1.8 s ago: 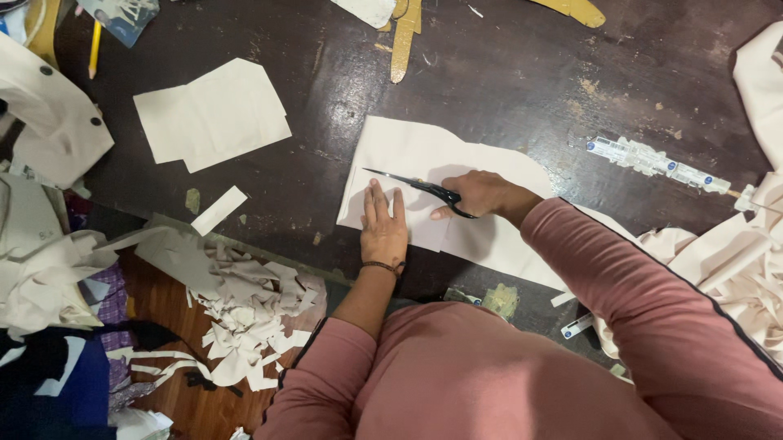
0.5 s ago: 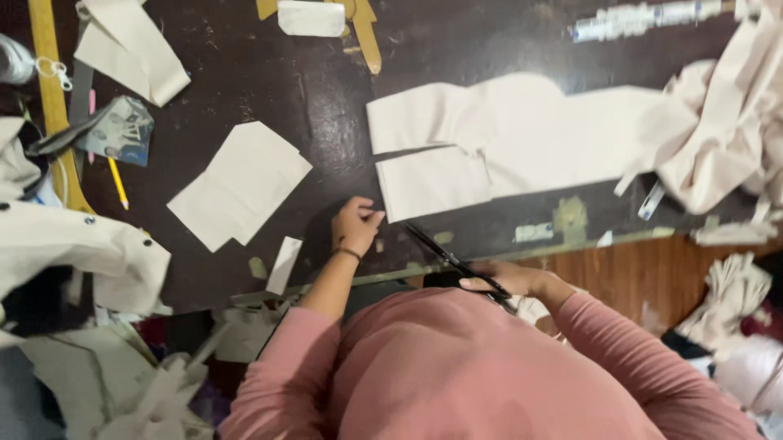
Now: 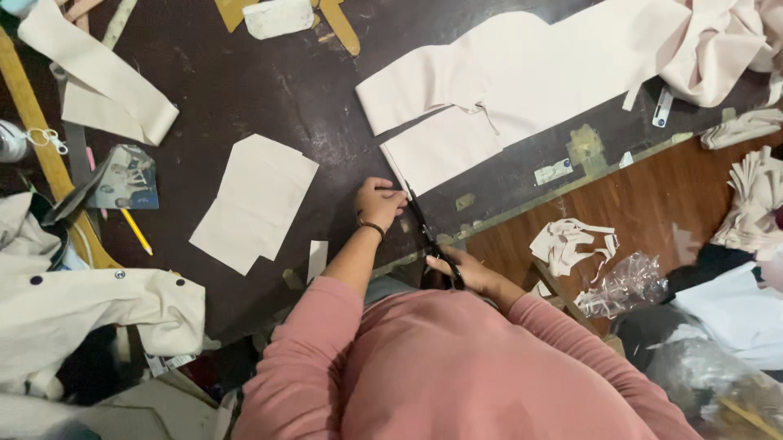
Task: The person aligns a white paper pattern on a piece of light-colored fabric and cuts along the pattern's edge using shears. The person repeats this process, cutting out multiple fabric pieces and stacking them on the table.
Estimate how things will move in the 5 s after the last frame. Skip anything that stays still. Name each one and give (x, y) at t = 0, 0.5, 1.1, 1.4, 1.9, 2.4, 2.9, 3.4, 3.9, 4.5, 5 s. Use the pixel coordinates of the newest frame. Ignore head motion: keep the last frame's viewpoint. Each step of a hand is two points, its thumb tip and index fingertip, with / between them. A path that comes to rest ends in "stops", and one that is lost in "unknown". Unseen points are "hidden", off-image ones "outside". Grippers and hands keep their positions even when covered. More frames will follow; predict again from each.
black shears: (427, 232) (429, 228) (422, 212) (416, 203) (411, 198) (473, 204) (478, 186) (367, 209) (340, 219) stops
long pale fabric strip: (526, 76) (526, 76) (526, 76) (526, 76) (526, 76) (526, 76) (526, 76) (526, 76) (551, 60) (518, 99) (521, 80)
white rectangular pattern piece: (443, 150) (443, 150) (443, 150) (443, 150) (443, 150) (438, 146) (321, 175) (247, 202) stops
thin white fabric offcut: hidden hidden hidden hidden (385, 169) (406, 229) stops
left hand: (404, 194)/(390, 185) (404, 194)/(385, 181) (403, 194)/(382, 184) (402, 194)/(382, 184) (401, 196)/(384, 185) (403, 162)/(383, 159) (286, 197)/(265, 186) (221, 225)/(184, 220) (408, 106)/(403, 76) (451, 183)/(453, 168) (367, 131)/(370, 121)
right hand: (424, 257)/(428, 263) (420, 256)/(435, 263) (415, 239)/(434, 248) (407, 228)/(426, 241) (401, 218)/(422, 227) (467, 236)/(490, 237) (484, 222)/(507, 219) (400, 241)/(392, 213) (519, 146)/(522, 125) (503, 143)/(492, 138) (610, 40)/(595, 25)

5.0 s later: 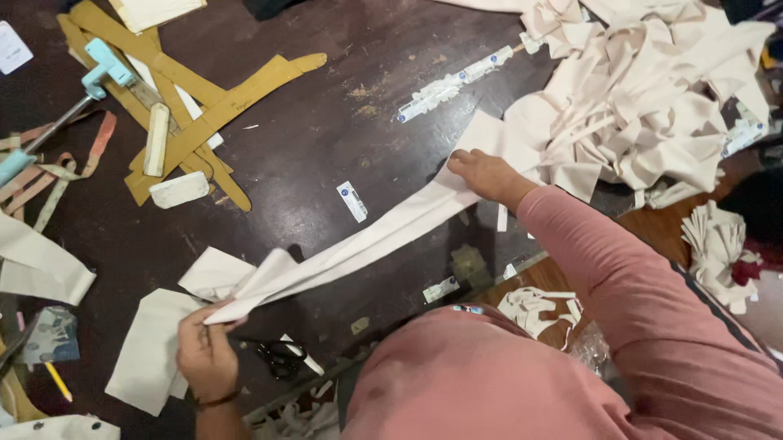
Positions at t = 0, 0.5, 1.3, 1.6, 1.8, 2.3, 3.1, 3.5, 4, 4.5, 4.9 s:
long pale fabric strip: (367, 242) (296, 207) (359, 231) (352, 242) (345, 245) (326, 255) (327, 251) (345, 228) (400, 195) (419, 187) (424, 188)
left hand: (216, 317)/(217, 309) (130, 273)/(128, 277) (270, 329)/(274, 315) (272, 342)/(254, 325) (263, 349)/(250, 334) (223, 355)/(211, 347) (208, 256)/(197, 254) (253, 299)/(247, 287) (351, 277)/(330, 267) (360, 278)/(340, 271) (360, 277)/(339, 270)
right hand: (466, 181)/(451, 170) (437, 104)/(434, 103) (510, 176)/(506, 176) (446, 233)/(430, 225) (376, 297)/(364, 291) (258, 366)/(264, 363) (256, 311)/(262, 268) (324, 203)/(321, 185) (406, 151)/(417, 143) (423, 215)/(429, 212) (436, 231)/(440, 223)

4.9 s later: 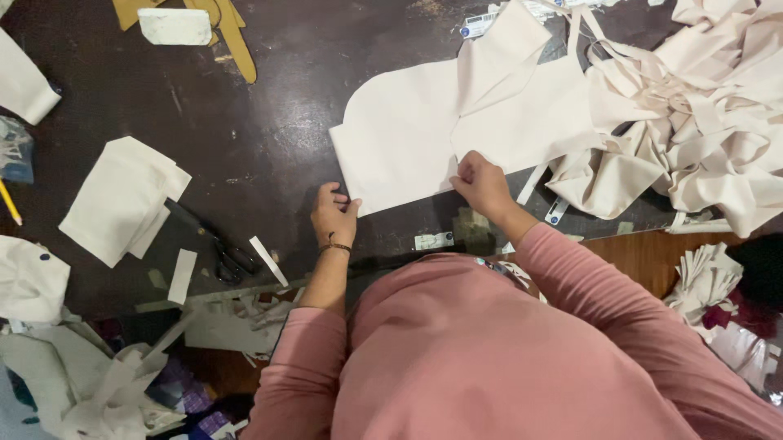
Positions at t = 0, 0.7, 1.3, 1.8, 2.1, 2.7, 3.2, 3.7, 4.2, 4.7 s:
long pale fabric strip: (459, 128) (432, 133) (434, 135) (432, 135) (430, 138) stops
white rectangular pattern piece: (120, 203) (120, 203) (120, 203) (120, 203) (120, 203) (120, 203) (120, 203) (120, 206) (116, 207) (260, 180)
left hand: (357, 203)/(337, 187) (323, 196)/(317, 195) (328, 197)/(316, 195) (312, 157)/(305, 159) (318, 171)/(310, 159) (314, 184)/(301, 170) (308, 178)/(298, 174) (165, 191)/(158, 187) (139, 195)/(138, 195) (251, 236)/(252, 226)
right hand: (454, 181)/(461, 174) (425, 186)/(425, 175) (430, 189)/(427, 182) (428, 191)/(427, 184) (428, 188)/(426, 178) (428, 186)/(433, 184) (422, 185)/(429, 182) (410, 199)/(421, 199) (295, 231)/(304, 225) (291, 189)/(299, 177)

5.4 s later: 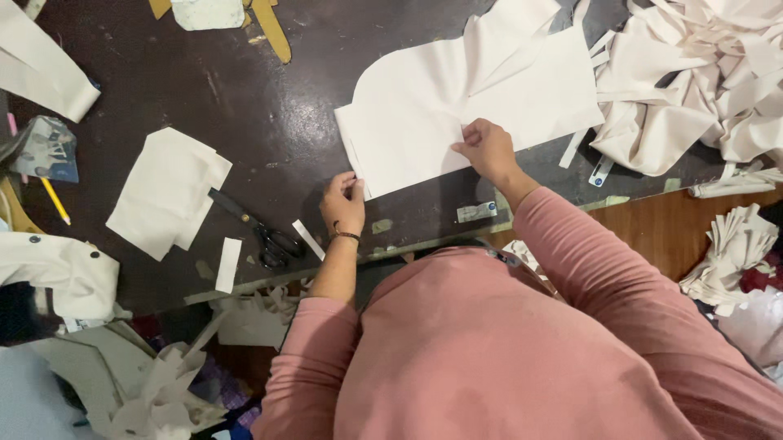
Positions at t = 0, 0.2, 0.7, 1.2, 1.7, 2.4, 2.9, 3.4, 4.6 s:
left hand: (360, 181)/(353, 176) (361, 183)/(352, 178) (365, 177)/(357, 180) (363, 181)/(357, 182) (362, 181)/(355, 181) (362, 195)/(345, 187) (361, 194)/(348, 189) (358, 190)/(346, 183) (467, 154)/(467, 154)
right hand: (457, 144)/(466, 135) (466, 137)/(468, 136) (463, 143)/(466, 139) (463, 142)/(467, 139) (467, 140)/(473, 139) (471, 162)/(473, 161) (468, 162)/(473, 162) (465, 164)/(475, 163) (472, 155)/(478, 155)

